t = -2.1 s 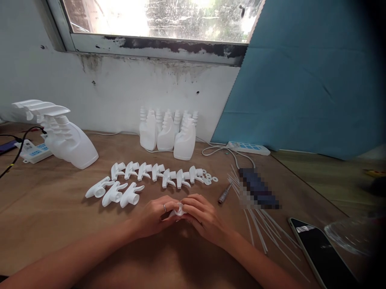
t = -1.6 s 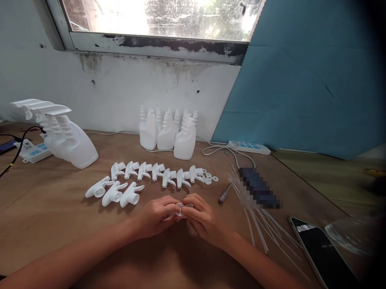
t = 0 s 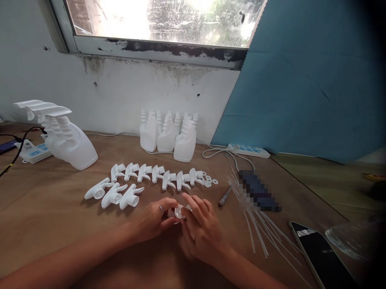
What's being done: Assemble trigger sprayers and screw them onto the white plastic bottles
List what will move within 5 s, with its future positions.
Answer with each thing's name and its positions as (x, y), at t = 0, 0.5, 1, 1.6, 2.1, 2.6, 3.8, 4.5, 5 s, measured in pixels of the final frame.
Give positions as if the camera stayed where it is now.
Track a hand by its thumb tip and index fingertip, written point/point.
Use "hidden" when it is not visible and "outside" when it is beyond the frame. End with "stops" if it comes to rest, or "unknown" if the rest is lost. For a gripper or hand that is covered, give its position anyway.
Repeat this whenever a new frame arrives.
white trigger sprayer head: (180, 212) (178, 214) (181, 211) (181, 211) (181, 211) (181, 211) (178, 213) (178, 215) (180, 197)
thin translucent dip tube: hidden hidden hidden (251, 213) (259, 208) (197, 163) (174, 162) (176, 165) (141, 163)
left hand: (176, 218)/(179, 208) (176, 218)/(177, 210) (176, 220)/(181, 207) (178, 220)/(186, 211) (178, 221)/(185, 211) (178, 220)/(185, 211) (179, 218)/(174, 218) (180, 221)/(176, 218) (177, 205)/(179, 196)
right hand: (186, 220)/(178, 210) (187, 225)/(172, 207) (228, 189)/(231, 194) (244, 200)/(244, 202) (244, 188)/(246, 192) (197, 167)/(190, 168) (182, 183)/(186, 202) (181, 186)/(184, 204) (199, 182)/(200, 170)

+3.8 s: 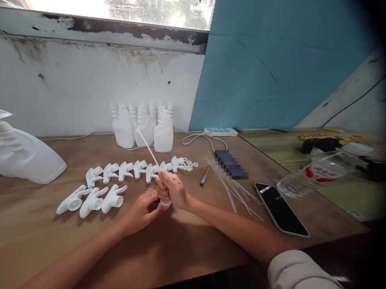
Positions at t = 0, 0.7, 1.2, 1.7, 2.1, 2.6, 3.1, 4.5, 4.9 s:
white trigger sprayer head: (165, 201) (165, 203) (164, 186) (214, 144) (238, 141) (243, 141) (199, 115) (157, 154) (156, 156)
thin translucent dip tube: (151, 153) (154, 156) (118, 161) (184, 119) (194, 132) (191, 138) hidden hidden hidden
white plastic bottle: (163, 134) (163, 134) (163, 134) (163, 134) (163, 131) (133, 131) (168, 168) (157, 198) (156, 200)
left hand: (166, 205)/(162, 207) (167, 207)/(164, 206) (162, 193)/(163, 185) (171, 135)/(165, 121) (169, 128)/(164, 117) (150, 136)/(152, 125) (180, 168)/(174, 144) (139, 149)/(132, 154) (138, 150)/(132, 155)
right hand: (161, 172)/(169, 189) (161, 175)/(168, 191) (178, 168)/(178, 156) (213, 145)/(213, 143) (237, 141)/(240, 135) (239, 141)/(244, 133) (189, 137)/(202, 110) (152, 176)/(144, 157) (150, 179)/(141, 161)

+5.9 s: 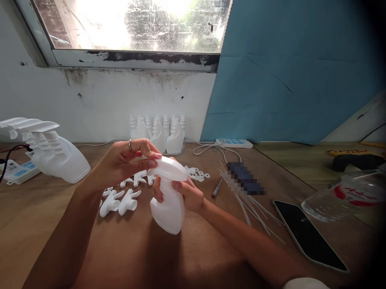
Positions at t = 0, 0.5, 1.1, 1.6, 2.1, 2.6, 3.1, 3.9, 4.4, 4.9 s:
white trigger sprayer head: (171, 169) (170, 172) (176, 173) (77, 113) (58, 121) (61, 127) (59, 127) (56, 128) stops
white plastic bottle: (168, 208) (168, 215) (170, 216) (111, 161) (83, 159) (80, 161) stops
white trigger sprayer head: (189, 173) (189, 173) (189, 173) (189, 173) (189, 173) (189, 173) (189, 173) (189, 173) (173, 207) (178, 207)
left hand: (157, 162)/(147, 167) (158, 164)/(149, 170) (157, 167)/(155, 168) (72, 117)/(56, 102) (62, 126)/(54, 117) (62, 130)/(56, 128) unknown
right hand: (171, 185)/(163, 172) (161, 196)/(160, 176) (152, 198)/(155, 202) (177, 192)/(176, 180) (174, 200)/(175, 194) (174, 200)/(174, 196) (175, 199)/(175, 196) (202, 174)/(200, 177) (182, 212)/(176, 212) (204, 179)/(200, 177)

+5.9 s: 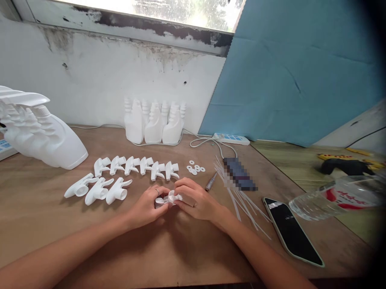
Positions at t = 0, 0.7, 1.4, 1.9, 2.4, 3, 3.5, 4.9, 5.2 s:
thin translucent dip tube: hidden hidden hidden hidden (239, 192) (201, 171) (186, 173) (198, 158) (192, 154)
left hand: (171, 203)/(173, 197) (169, 203)/(175, 200) (170, 203)/(174, 201) (168, 203)/(172, 200) (167, 203)/(171, 198) (169, 205)/(172, 198) (168, 206)/(172, 200) (168, 205)/(168, 202) (169, 205)/(167, 203)
right hand: (177, 201)/(173, 198) (178, 199)/(172, 200) (179, 200)/(173, 204) (221, 172)/(222, 177) (229, 179)/(229, 183) (205, 153)/(196, 160) (185, 171)/(178, 169) (173, 182)/(184, 189) (176, 168)/(181, 184)

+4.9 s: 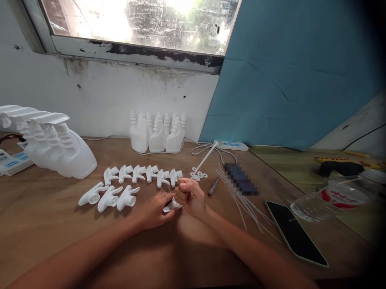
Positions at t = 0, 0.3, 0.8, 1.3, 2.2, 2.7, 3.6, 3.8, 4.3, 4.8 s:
white trigger sprayer head: (173, 206) (173, 205) (172, 204) (173, 200) (221, 173) (236, 179) (309, 182) (266, 176) (211, 139) (188, 151)
thin translucent dip tube: (201, 165) (196, 161) (185, 164) (175, 166) (196, 152) (197, 147) (220, 155) (207, 161) hidden hidden
white plastic bottle: (140, 136) (140, 136) (140, 136) (140, 136) (142, 136) (141, 138) (138, 147) (144, 149) (178, 177) (187, 199)
left hand: (176, 210)/(175, 207) (176, 210)/(174, 208) (177, 209)/(176, 209) (175, 202)/(174, 203) (149, 137)/(136, 127) (142, 144)/(138, 130) (141, 155)/(139, 139) (146, 158)/(146, 142) (180, 191)/(172, 166) unknown
right hand: (180, 186)/(190, 193) (183, 174)/(187, 189) (175, 179)/(181, 194) (190, 183)/(191, 173) (212, 175)/(216, 164) (228, 180)/(231, 169) (287, 179)/(293, 178) (247, 173)/(250, 169) (200, 153)/(201, 140) (183, 160)/(179, 169)

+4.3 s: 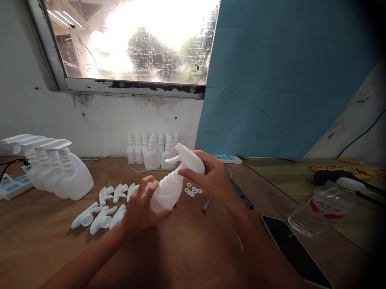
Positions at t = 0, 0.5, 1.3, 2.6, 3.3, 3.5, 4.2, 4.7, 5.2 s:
white trigger sprayer head: (188, 158) (171, 168) (164, 182) (164, 187) (116, 152) (105, 144) (74, 146) (68, 147) (66, 145)
white plastic bottle: (166, 193) (169, 213) (166, 216) (163, 220) (158, 240) (121, 195) (87, 179) (84, 180) (82, 179)
right hand: (179, 170)/(181, 159) (166, 177)/(164, 185) (161, 200)/(156, 171) (162, 206)/(153, 197) unknown

